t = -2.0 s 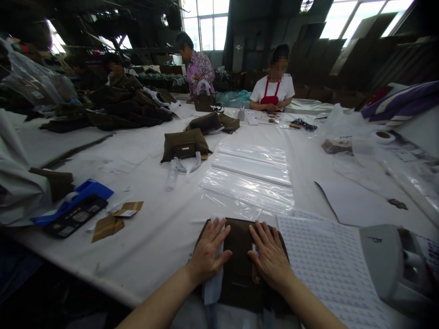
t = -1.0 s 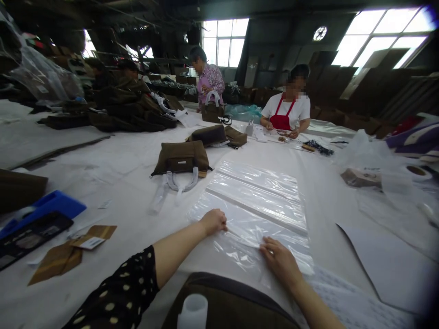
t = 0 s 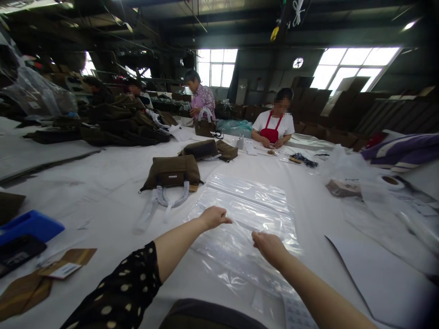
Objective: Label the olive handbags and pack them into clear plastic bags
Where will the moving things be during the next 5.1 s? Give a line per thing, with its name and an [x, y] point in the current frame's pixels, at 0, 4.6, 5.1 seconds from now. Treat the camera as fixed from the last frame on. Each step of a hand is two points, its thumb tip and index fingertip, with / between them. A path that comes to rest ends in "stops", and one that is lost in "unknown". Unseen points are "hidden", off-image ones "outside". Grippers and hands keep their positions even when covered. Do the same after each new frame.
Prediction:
olive handbag: [213, 316] outside outside
clear plastic bag: [237, 247] outside outside
left hand: [230, 225]/[223, 222] outside outside/[99, 255]

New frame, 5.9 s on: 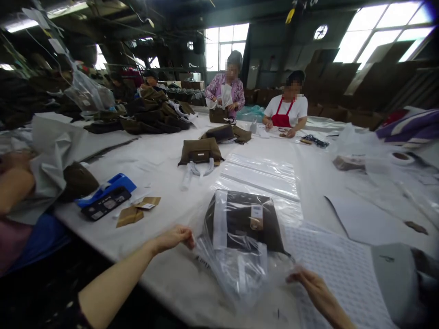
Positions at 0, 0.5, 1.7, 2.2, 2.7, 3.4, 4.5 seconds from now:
clear plastic bag: [244, 245] [234, 249] stops
sheet of label stickers: [333, 274] [333, 274] [341, 290] [357, 295] [352, 295] [318, 259] [318, 259]
small label sticker: hidden hidden hidden hidden [358, 257] [267, 210] [223, 193]
left hand: [194, 231]/[193, 242] [180, 247]/[196, 245] [340, 246]/[332, 241] [351, 259]/[350, 261] [347, 258]/[350, 260] [245, 244]/[249, 236] [223, 229]/[221, 209]
right hand: [299, 272]/[293, 281] outside/[315, 322] [384, 277]/[377, 272] [359, 258]/[355, 256] [366, 263]/[360, 265] [269, 211]/[269, 216] [222, 193]/[227, 198]

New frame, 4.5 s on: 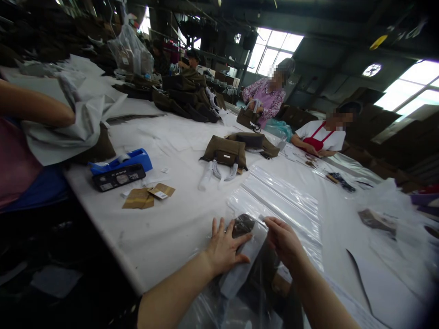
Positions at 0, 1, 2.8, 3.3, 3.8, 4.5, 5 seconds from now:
olive handbag: [255, 270] [255, 270] [289, 288] [290, 287] [289, 288] [272, 233] [271, 262]
clear plastic bag: [244, 283] [244, 283] [297, 269] [291, 258] [293, 261] [268, 250] [253, 282]
small label sticker: [261, 218] [243, 219] hidden hidden hidden hidden hidden
left hand: [252, 262]/[250, 233] [249, 240]/[248, 220] [236, 229]/[236, 210] [252, 197]/[250, 200] [253, 178]/[250, 185] [221, 240]/[218, 248] [188, 287]/[190, 293]
right hand: [263, 220]/[264, 225] [247, 218]/[242, 222] unknown

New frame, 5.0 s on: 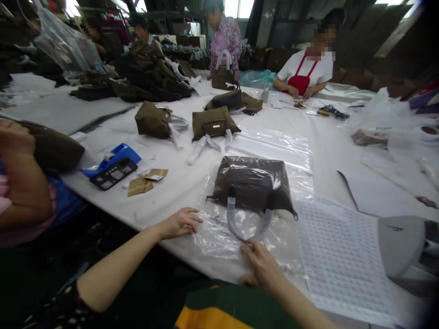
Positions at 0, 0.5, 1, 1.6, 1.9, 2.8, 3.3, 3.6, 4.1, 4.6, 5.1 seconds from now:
clear plastic bag: [248, 215] [254, 220] [257, 220] [260, 211] [259, 213] [255, 219] [257, 218] [264, 219] [265, 217] [253, 224] [253, 221]
left hand: [194, 230]/[197, 233] [232, 193]/[232, 197] [248, 211]/[248, 201] [248, 208]/[248, 194] [247, 207]/[244, 192] [242, 213]/[234, 198] [246, 208]/[246, 197] [236, 228]/[247, 213] [233, 253]/[237, 252] [210, 247]/[216, 248] [252, 224]/[251, 219]
right hand: [245, 276]/[243, 245] [237, 254]/[240, 269] unknown

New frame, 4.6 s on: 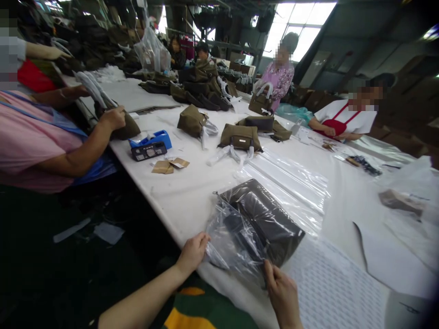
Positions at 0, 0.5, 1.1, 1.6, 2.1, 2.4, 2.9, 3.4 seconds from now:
clear plastic bag: [250, 233] [251, 230] [252, 228] [252, 229] [249, 221] [251, 223] [251, 228] [245, 230]
left hand: [207, 236]/[210, 240] [251, 230]/[250, 227] [249, 246]/[255, 232] [249, 245]/[251, 225] [250, 241]/[254, 223] [250, 240]/[258, 226] [250, 244]/[256, 229] [251, 248]/[255, 230]
right hand: [267, 265]/[267, 281] [266, 268]/[269, 281] [269, 263]/[269, 278] [304, 293]/[301, 290] outside outside [312, 256]/[317, 269] [256, 217]/[262, 206]

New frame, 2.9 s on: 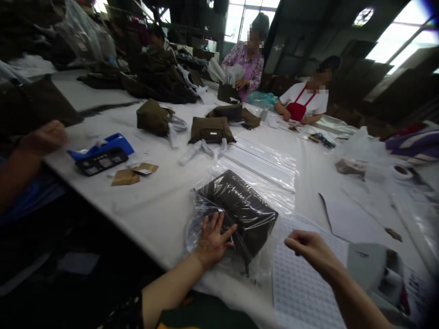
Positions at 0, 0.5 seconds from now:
right hand: [287, 241]/[293, 251] [234, 212]/[239, 200]

